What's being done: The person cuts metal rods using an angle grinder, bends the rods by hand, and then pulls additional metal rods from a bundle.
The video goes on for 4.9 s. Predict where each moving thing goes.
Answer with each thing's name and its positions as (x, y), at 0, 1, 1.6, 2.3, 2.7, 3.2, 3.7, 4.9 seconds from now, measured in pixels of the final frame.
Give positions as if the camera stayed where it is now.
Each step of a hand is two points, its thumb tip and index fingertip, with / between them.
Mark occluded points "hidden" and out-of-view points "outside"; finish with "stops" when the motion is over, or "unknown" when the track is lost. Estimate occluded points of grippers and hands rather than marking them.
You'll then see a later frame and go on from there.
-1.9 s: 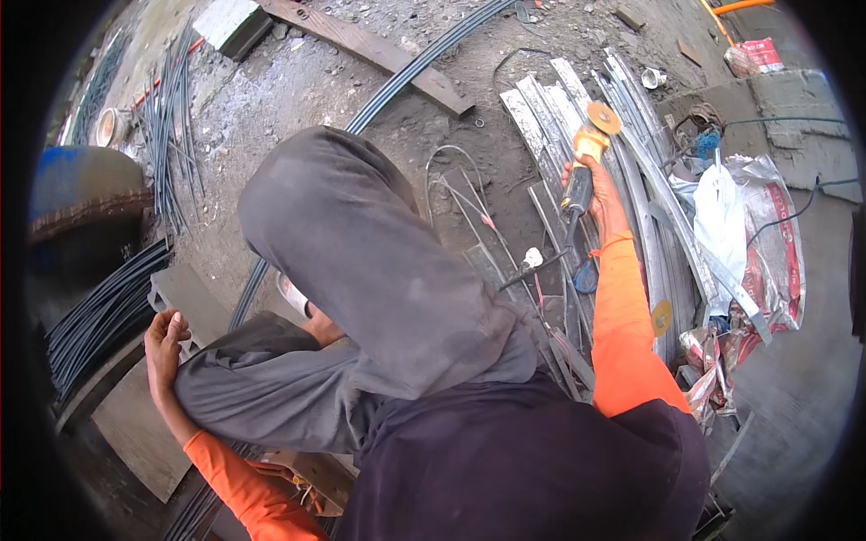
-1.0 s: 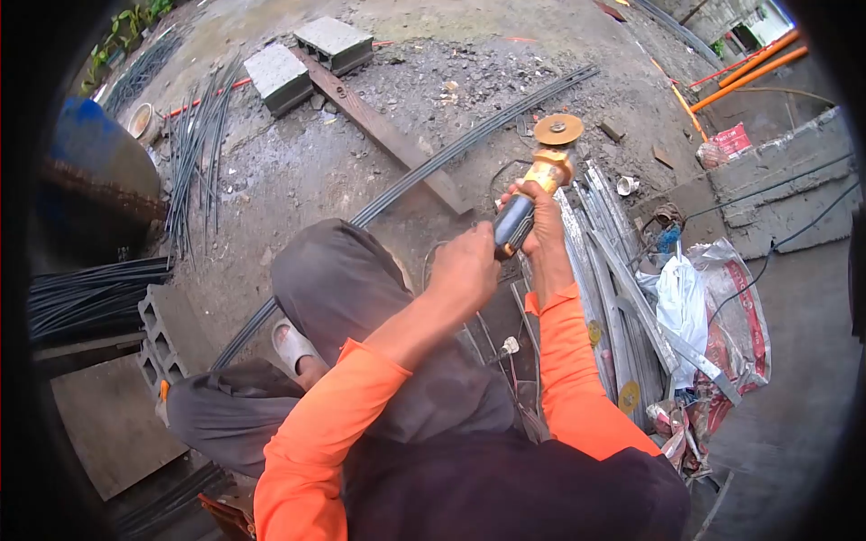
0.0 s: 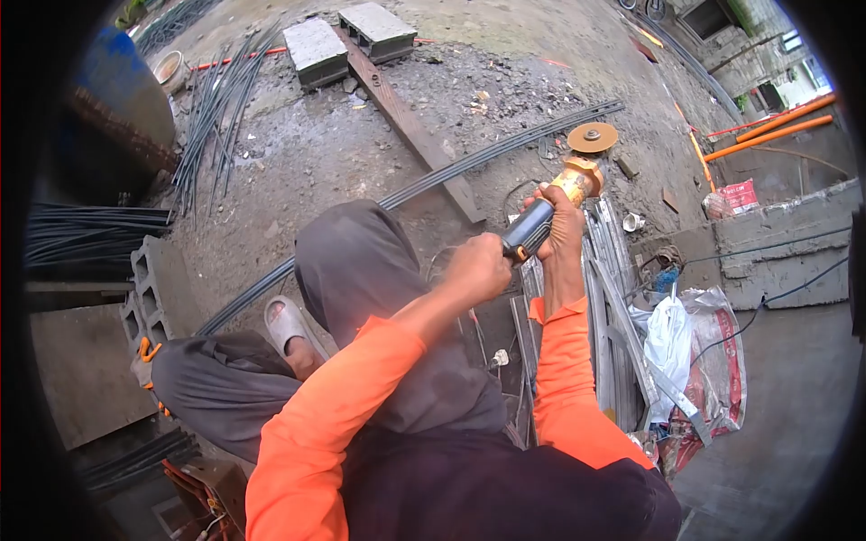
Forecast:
yellow and black angle grinder: (563, 189) (480, 188) (468, 175) (468, 176) (467, 174) (468, 175) (470, 178) (476, 185)
bunch of long steel rods: (410, 191) (391, 200) (393, 202) (394, 203) (392, 204) (389, 206) stops
left hand: (513, 262)/(492, 259) (359, 232)/(338, 220) (363, 230)/(342, 227) stops
right hand: (545, 186)/(543, 187) (476, 208)/(485, 200) (466, 193)/(474, 186) (467, 192)/(474, 185) (466, 190)/(472, 185) (468, 194)/(473, 186) (469, 195)/(473, 190) (475, 202)/(478, 196)

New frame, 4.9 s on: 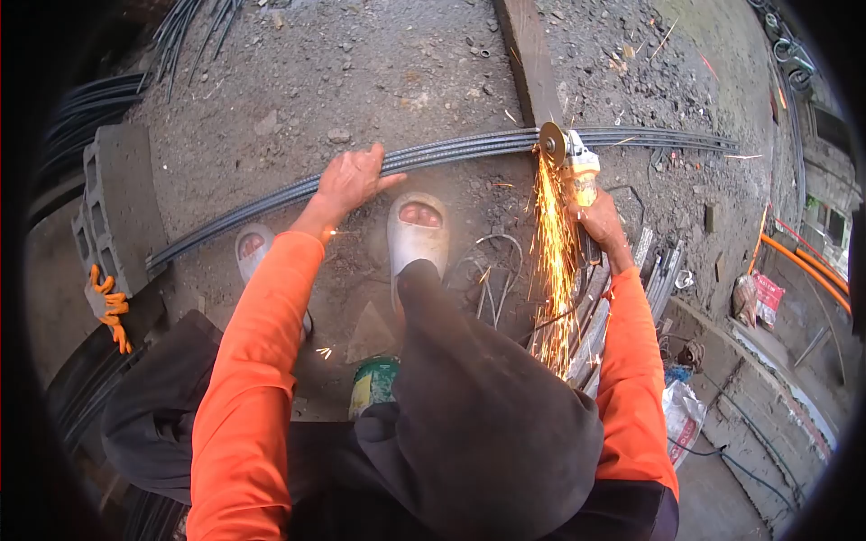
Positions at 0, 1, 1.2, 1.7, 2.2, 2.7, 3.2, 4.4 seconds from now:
yellow and black angle grinder: (583, 183) (582, 177) (582, 174) (581, 162) (580, 168) (584, 182) (583, 195) (583, 171)
right hand: (571, 207)/(576, 195) (570, 200)/(577, 194) (569, 194)/(576, 186) (569, 185)/(574, 180) (568, 193)/(575, 185) (571, 204)/(576, 194) (570, 218)/(576, 206) (569, 195)/(575, 188)

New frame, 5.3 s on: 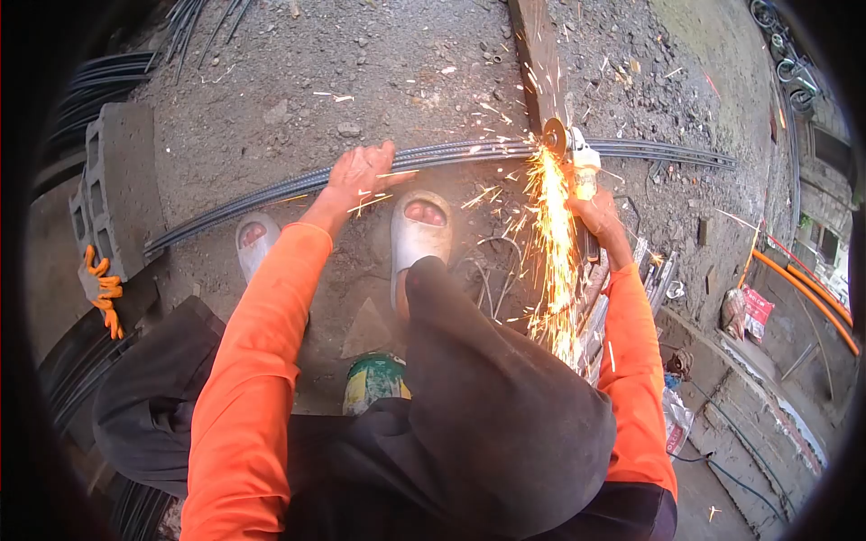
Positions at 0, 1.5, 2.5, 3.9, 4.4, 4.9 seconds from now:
yellow and black angle grinder: (586, 180) (585, 177) (585, 188) (584, 175) (586, 187) (583, 205)
right hand: (571, 203)/(576, 196) (570, 197)/(576, 192) (570, 209)/(575, 201) (570, 198)/(575, 191) (571, 207)/(578, 201) (568, 227)/(575, 219)

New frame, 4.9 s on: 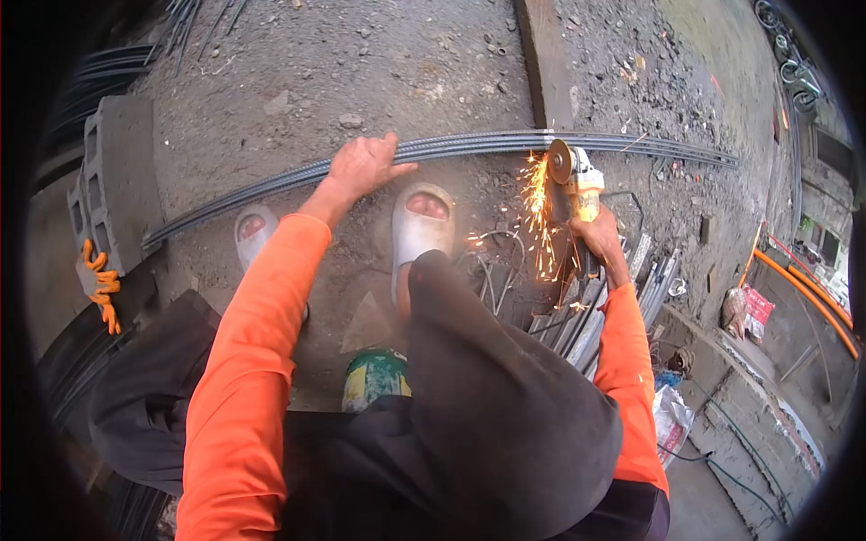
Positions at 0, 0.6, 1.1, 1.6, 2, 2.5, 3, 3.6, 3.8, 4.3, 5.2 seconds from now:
yellow and black angle grinder: (587, 200) (590, 172) (590, 179) (589, 189) (585, 195) (586, 173) (588, 185) (588, 167) (589, 175) (590, 182) (588, 171)
bunch of long steel rods: (453, 145) (451, 139) (456, 135) (499, 130) (564, 143) (525, 137) (472, 131) (458, 126) (457, 129) (451, 130) (447, 130)
right hand: (572, 222)/(579, 213) (574, 194)/(578, 188) (575, 200)/(580, 196) (573, 213)/(580, 204) (573, 221)/(583, 209) (573, 192)/(579, 189) (574, 210)/(582, 201) (575, 188)/(581, 183) (574, 197)/(582, 192) (574, 202)/(581, 198) (573, 188)/(580, 187)

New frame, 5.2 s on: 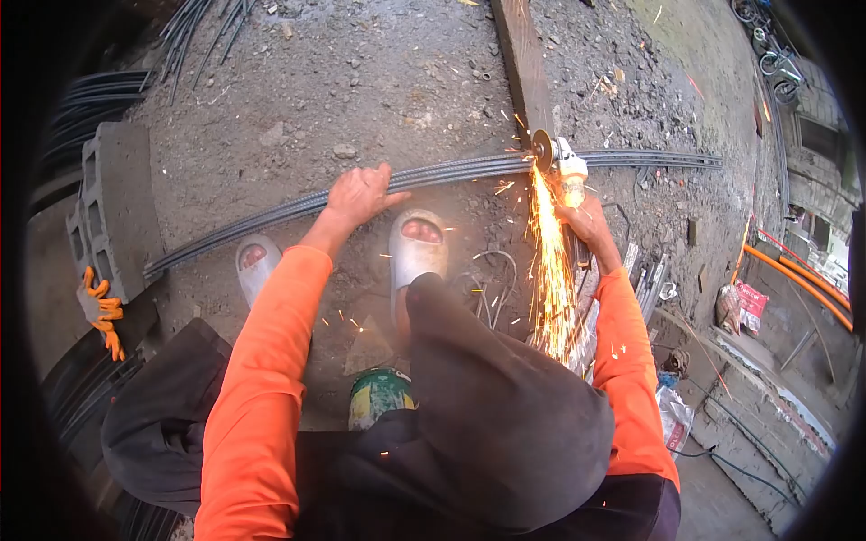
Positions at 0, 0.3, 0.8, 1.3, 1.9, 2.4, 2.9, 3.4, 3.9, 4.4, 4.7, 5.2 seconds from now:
yellow and black angle grinder: (572, 188) (573, 190) (575, 197) (576, 206) (629, 284) (721, 382) (701, 404) (685, 399) (584, 380) (576, 376) (588, 371) (583, 373)
bunch of long steel rods: (442, 172) (443, 172) (443, 172) (444, 172) (460, 163) stops
left hand: (408, 196)/(378, 180) (408, 196)/(378, 180) (407, 195)/(378, 182) (407, 195)/(378, 181) (524, 258)/(510, 210) (636, 423)/(631, 381) (639, 434)/(642, 405) (656, 417)/(649, 366) (105, 233)/(104, 226) (117, 275)/(116, 262) (121, 265)/(118, 260) (126, 279)/(122, 277)
right hand: (559, 206)/(565, 204) (560, 213)/(567, 210) (561, 219)/(568, 214) (561, 229)/(567, 223) (602, 286)/(607, 284) (722, 356)/(714, 344) (708, 379)/(699, 366) (684, 378)/(676, 368) (572, 373)/(568, 370) (573, 371)/(562, 362) (587, 365)/(571, 357) (583, 371)/(568, 362)

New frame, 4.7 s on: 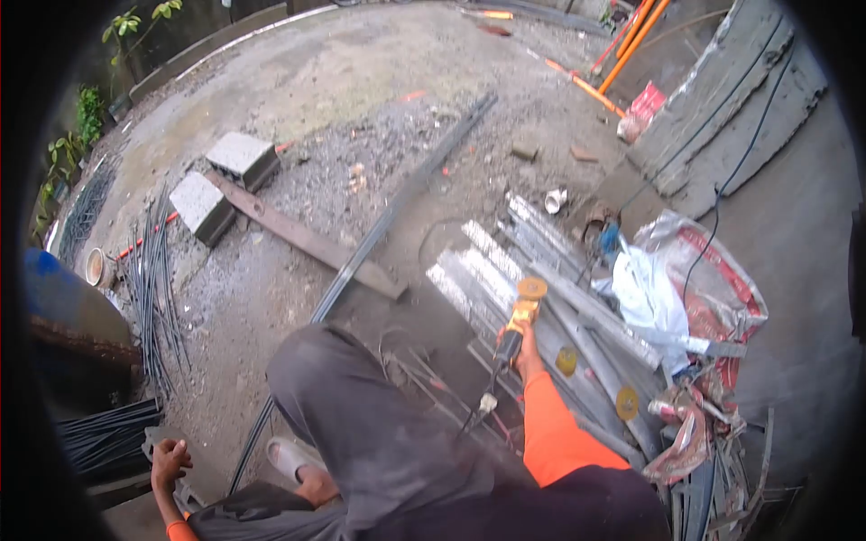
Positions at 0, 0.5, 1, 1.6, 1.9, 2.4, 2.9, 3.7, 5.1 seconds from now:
bunch of long steel rods: (323, 306) (323, 306) (323, 306) (323, 306) (323, 306) (323, 306) (323, 306) (315, 329) (303, 319)
left hand: (182, 442)/(182, 449) (184, 441)/(185, 450) (185, 445)/(187, 450) (187, 455)/(186, 456) (187, 456)/(187, 457) (193, 460)/(191, 463) (223, 444)/(213, 434) (269, 400)/(268, 405) (251, 384)/(258, 408)
right hand: (517, 318)/(504, 327) (527, 323)/(512, 332) (519, 333)/(519, 336) (509, 330)/(515, 336) (513, 322)/(536, 314) (198, 280)/(205, 250) (191, 451)/(188, 447) (183, 461)/(177, 453) (175, 471)/(165, 467)

